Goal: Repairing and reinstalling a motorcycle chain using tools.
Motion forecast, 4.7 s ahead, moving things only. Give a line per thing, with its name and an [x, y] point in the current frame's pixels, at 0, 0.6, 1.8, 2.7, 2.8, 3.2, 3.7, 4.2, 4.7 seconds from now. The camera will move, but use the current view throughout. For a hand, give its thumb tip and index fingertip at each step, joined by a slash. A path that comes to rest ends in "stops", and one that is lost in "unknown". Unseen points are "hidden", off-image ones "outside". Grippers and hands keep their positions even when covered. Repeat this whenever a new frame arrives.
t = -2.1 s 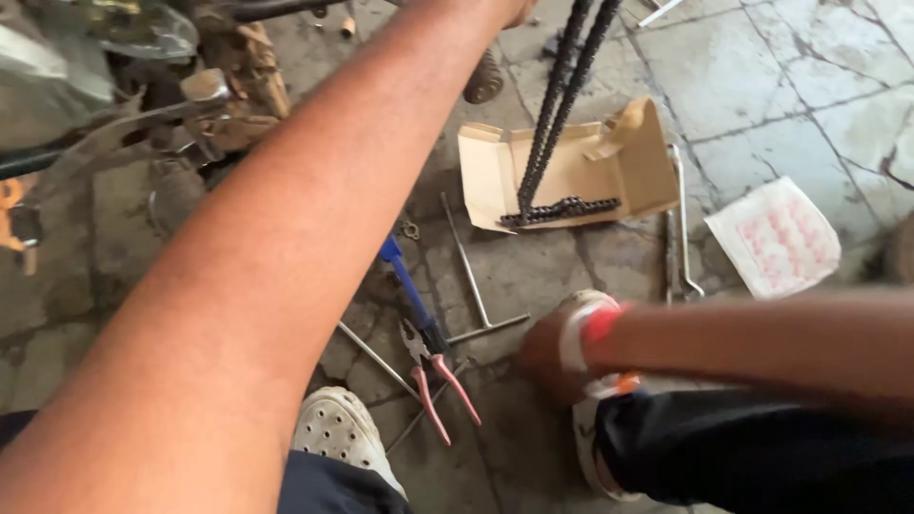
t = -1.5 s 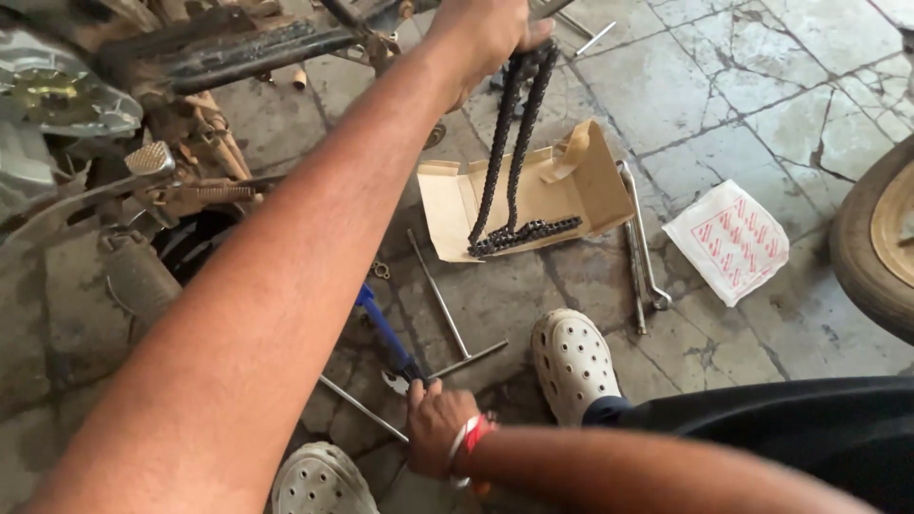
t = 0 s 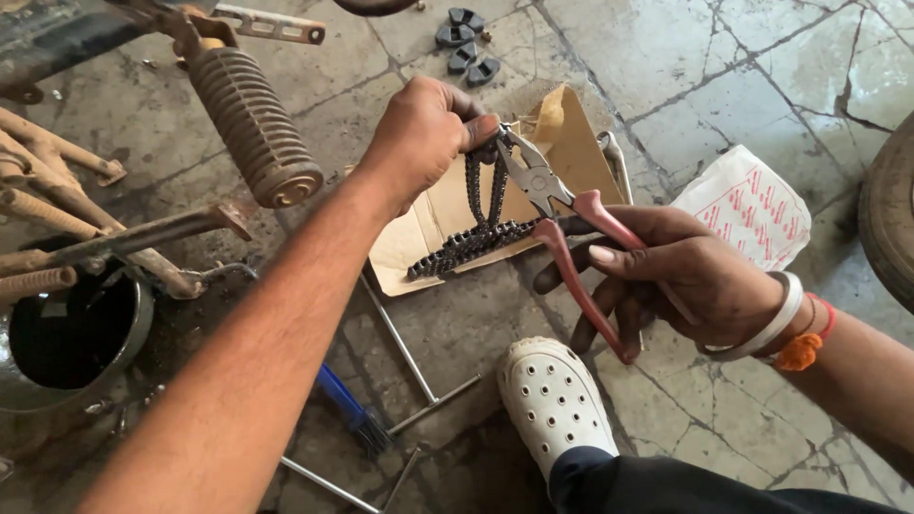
black motorcycle chain: [480, 221] [485, 225] [480, 237] [482, 237] [481, 237] stops
red-handled pliers: [561, 221] [569, 225] [568, 232] [572, 228] [570, 230] [571, 232] [574, 240] [572, 251] [561, 238]
left hand: [501, 121]/[494, 129] [496, 133]/[498, 142] [498, 141]/[487, 151] [502, 137]/[496, 141] [500, 140]/[495, 144] [505, 137]/[497, 149] [508, 144]/[492, 154] [512, 142]/[485, 162] [515, 142]/[497, 165]
right hand: [610, 253]/[566, 229] [619, 251]/[576, 230] [599, 237]/[573, 249] [610, 240]/[573, 240] [616, 247]/[579, 243] [599, 238]/[581, 253] [588, 245]/[582, 266] [583, 271]/[572, 263] [576, 262]/[565, 260]

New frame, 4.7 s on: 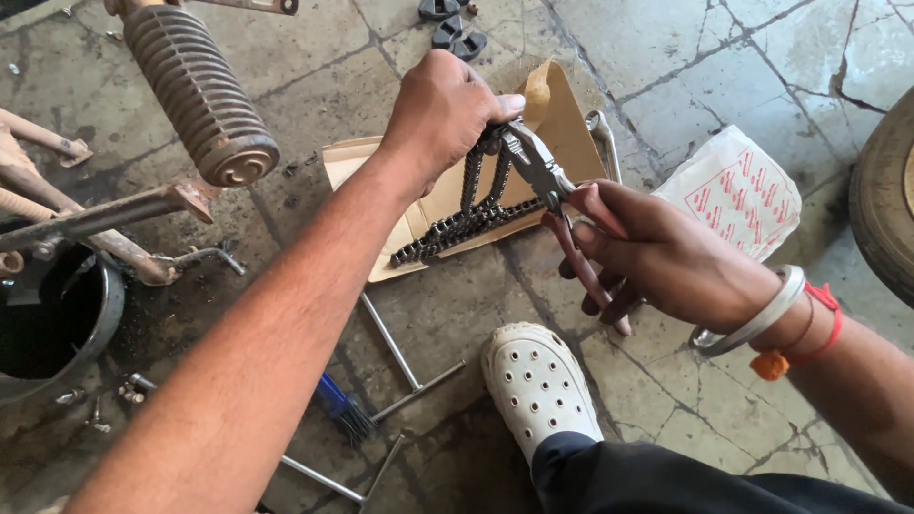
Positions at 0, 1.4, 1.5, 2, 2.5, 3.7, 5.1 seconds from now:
black motorcycle chain: [476, 208] [470, 200] [470, 200] [460, 194] [457, 192] [469, 205] [468, 211]
red-handled pliers: [561, 200] [558, 195] [557, 194] [574, 193] [557, 180] [551, 245] [554, 237]
left hand: [517, 103]/[497, 127] [515, 94]/[497, 129] [514, 93]/[500, 127] [442, 89]/[409, 120] [446, 96]/[438, 125] [483, 110]/[463, 145] [471, 126]/[457, 156]
right hand: [575, 227]/[563, 227] [589, 222]/[561, 206] [586, 225]/[559, 208] [587, 195]/[573, 192] [557, 182]/[547, 192] [546, 283]/[537, 275] [560, 214]/[564, 192]

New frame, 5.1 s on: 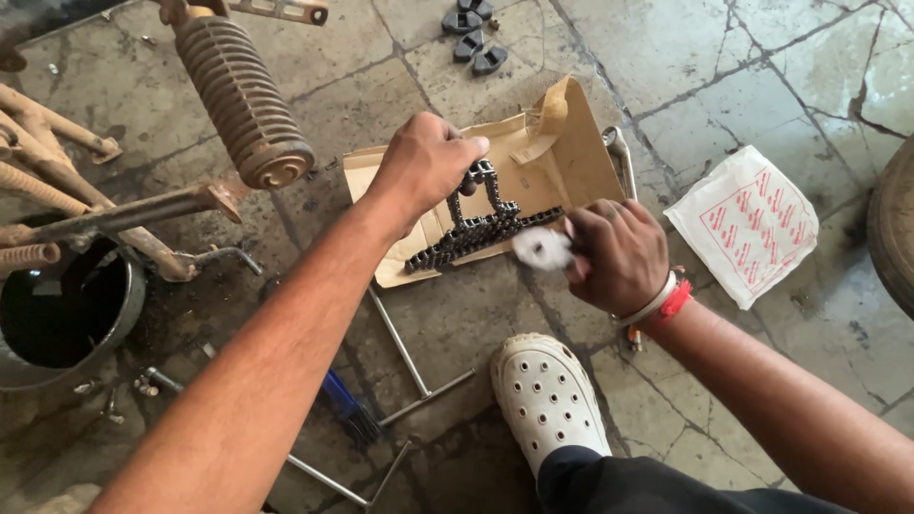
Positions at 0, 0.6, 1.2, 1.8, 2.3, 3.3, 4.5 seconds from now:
black motorcycle chain: [480, 224] [476, 232] [475, 229] [464, 241] [462, 241] [467, 239] [466, 234]
red-handled pliers: [563, 251] [559, 228] [544, 267] [517, 259] [519, 252] [519, 263] [519, 251]
left hand: [485, 143]/[471, 171] [482, 143]/[468, 170] [487, 155]/[464, 182] [487, 168]/[463, 190] [491, 168]/[467, 194] [509, 166]/[475, 189] [502, 143]/[481, 181]
right hand: [569, 230]/[573, 208] [564, 235]/[574, 213] [546, 294]/[539, 290] [524, 299]/[515, 282] [523, 281]/[517, 278] [511, 289]/[502, 286] [527, 278]/[506, 276]

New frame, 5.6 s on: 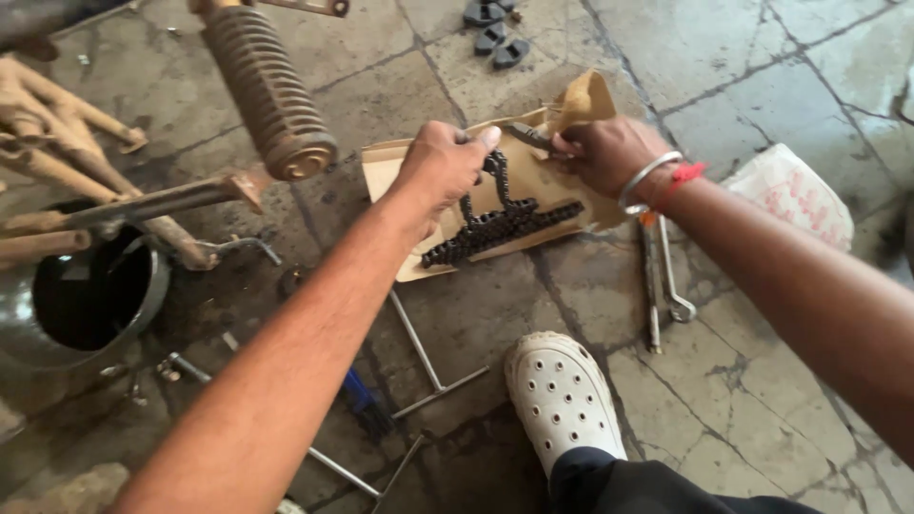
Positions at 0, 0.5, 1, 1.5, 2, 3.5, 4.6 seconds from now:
black motorcycle chain: [494, 218] [483, 217] [467, 216] [466, 221] [465, 223] [457, 231] [485, 219]
left hand: [496, 132]/[476, 171] [493, 124]/[479, 161] [489, 118]/[485, 153] [485, 115]/[480, 149] [484, 124]/[476, 156] [498, 124]/[456, 132] [491, 130]/[456, 150]
right hand: [562, 162]/[576, 158] [525, 162]/[528, 154] [497, 168]/[490, 167] [484, 166]/[481, 158] [486, 167]/[486, 144] [477, 165]/[491, 156] [540, 163]/[555, 154]

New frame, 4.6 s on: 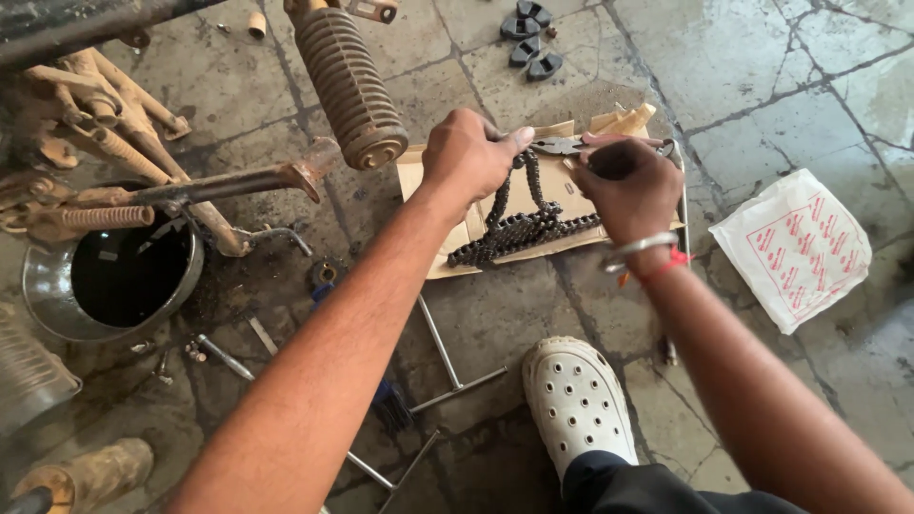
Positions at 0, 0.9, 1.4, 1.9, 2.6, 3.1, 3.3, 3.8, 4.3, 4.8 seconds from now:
black motorcycle chain: [520, 221] [514, 234] [513, 225] [510, 231] [511, 238] [527, 236] [535, 230] [557, 206] [516, 173] [488, 112]
opened cardboard box: [540, 196] [540, 196] [540, 196] [540, 196] [540, 196] [540, 196] [540, 196] [535, 198] [503, 186] [498, 136]
small chain master link: hidden hidden hidden hidden hidden [588, 114] [571, 131] [531, 78] stops
small metal link plate: [570, 164] hidden hidden hidden hidden [590, 174] [590, 174] [590, 174] [590, 174] hidden
left hand: [531, 136]/[496, 154] [521, 154]/[496, 175] [530, 154]/[511, 157] [531, 144]/[513, 162] [547, 141]/[527, 160] [531, 150]/[523, 167] [516, 171]/[512, 175] [446, 208]/[408, 215] [417, 180]/[394, 192] [485, 139]/[444, 83]
right hand: [576, 171]/[590, 163] [551, 192]/[545, 158] [535, 162]/[541, 143] [514, 179]/[543, 160] [533, 179]/[544, 170] [543, 221]/[554, 211] [559, 206]/[573, 196] [590, 129]/[595, 126] [540, 58]/[552, 59] [502, 37]/[503, 35]

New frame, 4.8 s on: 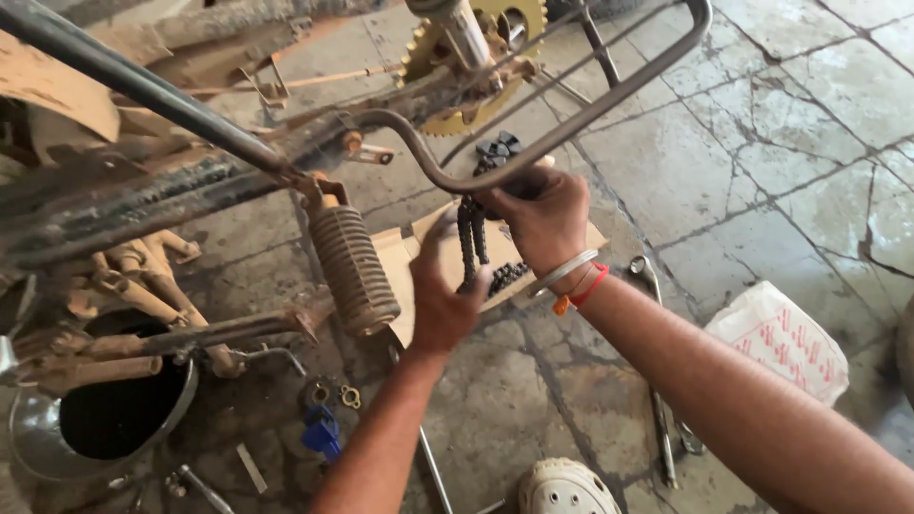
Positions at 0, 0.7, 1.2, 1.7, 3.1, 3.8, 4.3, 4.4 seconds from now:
black motorcycle chain: [477, 246] [492, 267] [507, 262] [521, 247] [551, 163] [542, 160] [538, 154] [534, 155]
left hand: [475, 262]/[437, 216] [380, 196]/[332, 188] [355, 190]/[296, 188] [441, 253]/[421, 247] [493, 249]/[492, 246] [456, 168]/[446, 161] [482, 163]/[465, 164] [479, 169]/[468, 168]
right hand: [487, 187]/[488, 184] [590, 62]/[583, 70] outside outside [583, 1]/outside [573, 7]/outside [576, 82]/[573, 63] [568, 71]/[567, 61]

